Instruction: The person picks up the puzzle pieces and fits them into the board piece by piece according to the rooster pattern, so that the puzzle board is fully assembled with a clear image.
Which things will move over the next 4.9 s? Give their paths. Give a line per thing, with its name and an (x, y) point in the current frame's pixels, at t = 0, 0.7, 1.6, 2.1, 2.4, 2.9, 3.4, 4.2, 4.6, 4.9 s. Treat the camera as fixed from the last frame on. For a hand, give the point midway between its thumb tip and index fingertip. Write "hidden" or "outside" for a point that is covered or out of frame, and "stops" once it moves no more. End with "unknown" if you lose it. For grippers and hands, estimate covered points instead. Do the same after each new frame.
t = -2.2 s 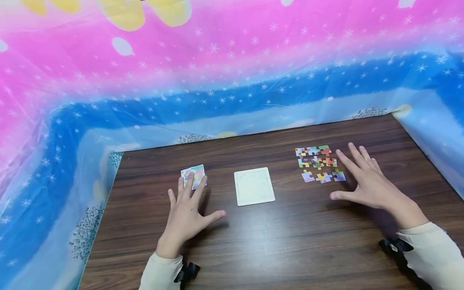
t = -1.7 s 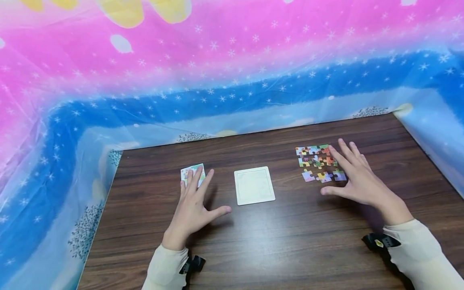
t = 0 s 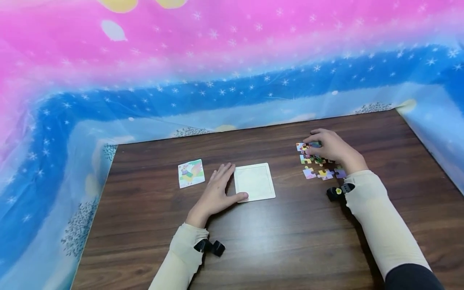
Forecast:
white corner puzzle piece with red sun: (302, 147) (296, 149) (260, 169) (254, 173) (254, 173) (245, 174) stops
right hand: (296, 147) (292, 148) (256, 167) (252, 173) (251, 172) (241, 173) (247, 163) (304, 165) (307, 170) (306, 171)

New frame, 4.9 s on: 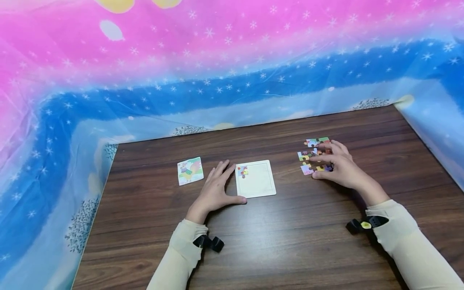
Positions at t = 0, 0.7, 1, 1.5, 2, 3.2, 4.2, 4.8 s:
purple and pink corner puzzle piece: (307, 170) (307, 171) (307, 170) (293, 171) (273, 175) (247, 188) stops
right hand: (304, 167) (303, 170) (303, 170) (290, 171) (270, 175) (246, 185) stops

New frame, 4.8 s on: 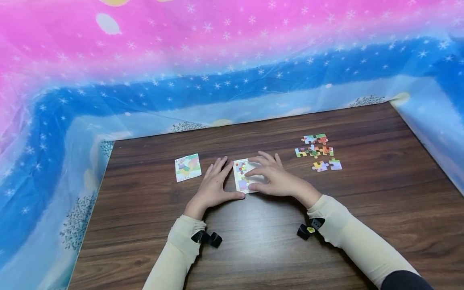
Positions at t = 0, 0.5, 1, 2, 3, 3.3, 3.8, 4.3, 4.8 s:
purple and green corner puzzle piece: (335, 164) (335, 164) (335, 164) (335, 164) (327, 167) (310, 167) (279, 171) (264, 179) (264, 181)
right hand: (243, 181) (250, 172) (307, 165) (329, 165) (321, 167) (305, 167) (275, 171) (261, 177) (259, 178)

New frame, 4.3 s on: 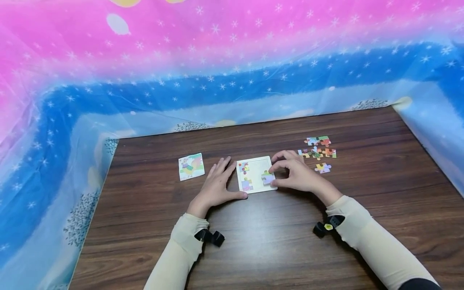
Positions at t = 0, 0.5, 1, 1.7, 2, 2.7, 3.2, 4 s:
right hand: (264, 178) (262, 178) (264, 181) (293, 162) (309, 153) (319, 139) stops

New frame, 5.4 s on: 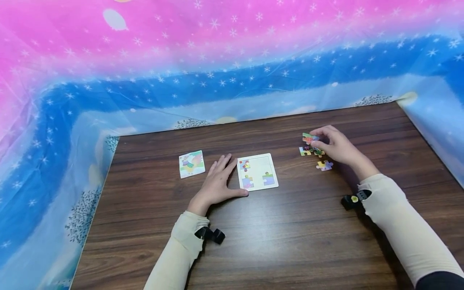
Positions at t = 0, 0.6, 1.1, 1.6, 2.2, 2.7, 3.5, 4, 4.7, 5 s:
green and red corner puzzle piece: (308, 139) (270, 156) (265, 162) stops
pale multicolored edge puzzle piece: (304, 151) (304, 151) (304, 151) (304, 151) (304, 151) (304, 151) (304, 151) (300, 155) (265, 166) (252, 167)
right hand: (303, 139) (268, 154) (259, 160) (259, 163) (262, 161) (281, 151) (298, 151) (295, 155) (262, 164) (250, 169)

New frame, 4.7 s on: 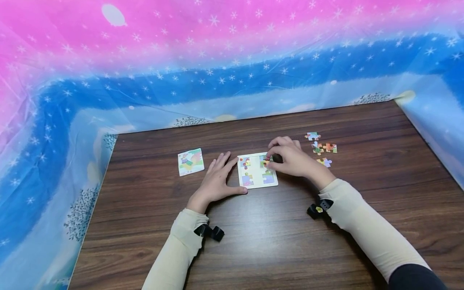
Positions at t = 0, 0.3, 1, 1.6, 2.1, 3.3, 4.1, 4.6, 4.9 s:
pale multicolored edge puzzle piece: (264, 164) (252, 165) (246, 171) stops
right hand: (261, 162) (249, 167) (242, 169) (245, 169) (246, 168) (248, 159) (305, 154) (325, 149) (326, 151)

